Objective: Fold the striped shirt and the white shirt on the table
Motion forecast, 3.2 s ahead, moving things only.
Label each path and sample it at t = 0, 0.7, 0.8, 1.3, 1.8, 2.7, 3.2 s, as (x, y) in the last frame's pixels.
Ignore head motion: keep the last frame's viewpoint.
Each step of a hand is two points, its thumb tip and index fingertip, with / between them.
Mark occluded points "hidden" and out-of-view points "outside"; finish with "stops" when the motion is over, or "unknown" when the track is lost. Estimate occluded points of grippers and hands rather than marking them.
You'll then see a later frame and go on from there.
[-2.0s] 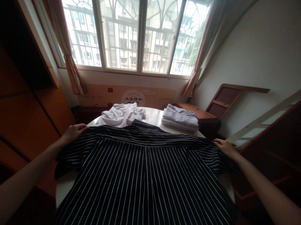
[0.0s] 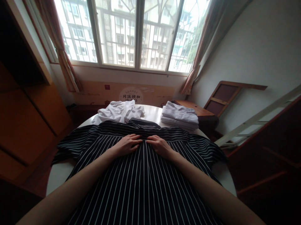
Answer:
left hand: (138, 146)/(144, 142) (138, 142)/(141, 139) (139, 143)/(142, 138) (136, 138)/(135, 134) (127, 133)/(123, 129) (115, 129)/(112, 125) (120, 133)/(120, 127)
right hand: (152, 144)/(144, 143) (153, 141)/(148, 139) (151, 143)/(147, 139) (149, 143)/(149, 136) (156, 137)/(161, 131) (164, 134)/(163, 135) (160, 139)/(159, 133)

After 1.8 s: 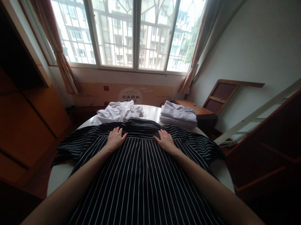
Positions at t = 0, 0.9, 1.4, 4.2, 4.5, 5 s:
black shirt with white stripes: (142, 171) (142, 171) (142, 174) (144, 179) stops
left hand: (126, 133)/(122, 129) (114, 129)/(111, 126) (119, 133)/(119, 127) (69, 137)/(67, 125) (98, 152)/(102, 150) (92, 160)/(94, 156)
right hand: (154, 136)/(159, 131) (163, 133)/(161, 134) (158, 137)/(157, 132) unknown

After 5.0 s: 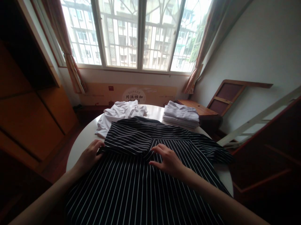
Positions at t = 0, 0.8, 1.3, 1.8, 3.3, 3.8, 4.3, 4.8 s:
left hand: (102, 152)/(104, 149) (97, 152)/(97, 151) (96, 150)/(98, 144) (96, 150)/(95, 150) (112, 155)/(115, 144) unknown
right hand: (152, 162)/(152, 152) (147, 164)/(144, 163) (148, 157)/(147, 155) (147, 153)/(149, 156) unknown

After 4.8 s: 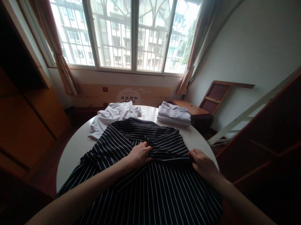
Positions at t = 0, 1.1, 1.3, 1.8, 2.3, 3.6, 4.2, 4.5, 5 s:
left hand: (152, 159)/(152, 150) (167, 187)/(174, 181) (167, 187)/(175, 181) (170, 189)/(177, 182) (169, 186)/(172, 184) (112, 132)/(112, 132) (109, 130)/(108, 126) (98, 139)/(92, 144) (104, 146)/(104, 144)
right hand: (195, 160)/(190, 159) (202, 159)/(201, 159) (201, 159)/(198, 157) (189, 137)/(188, 139) (178, 131)/(179, 133) (173, 141)/(174, 135) (173, 142)/(174, 135) (175, 145)/(177, 138) (153, 134)/(151, 132)

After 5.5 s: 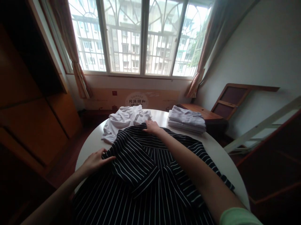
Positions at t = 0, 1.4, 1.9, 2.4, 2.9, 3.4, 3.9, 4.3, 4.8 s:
black shirt with white stripes: (155, 176) (161, 181) (159, 181) (159, 180) (154, 172) (150, 164) (151, 178) (151, 180) (153, 181)
left hand: (114, 157)/(110, 155) (104, 164)/(99, 167) (86, 193)/(91, 186) (88, 154)/(90, 153) (111, 117)/(108, 119) (115, 108)/(112, 110) (99, 128)/(101, 127) (95, 140)/(98, 138) (99, 135)/(102, 138)
right hand: (144, 128)/(144, 124) (150, 129)/(145, 123) (149, 126)/(147, 125) (173, 119)/(172, 118) (187, 120)/(187, 120) (195, 117)/(192, 117) (202, 135)/(199, 134) (204, 145)/(200, 144) (202, 144)/(199, 144)

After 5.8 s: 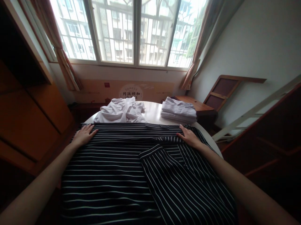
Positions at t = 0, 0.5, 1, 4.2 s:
black shirt with white stripes: (142, 170) (142, 169) (145, 166) (142, 149)
left hand: (96, 131)/(94, 125) (92, 128)/(85, 124) (95, 128)/(98, 125) (82, 144)/(78, 139)
right hand: (177, 134)/(178, 127) (190, 132)/(199, 129) (191, 129)/(192, 127) (196, 143)/(195, 140)

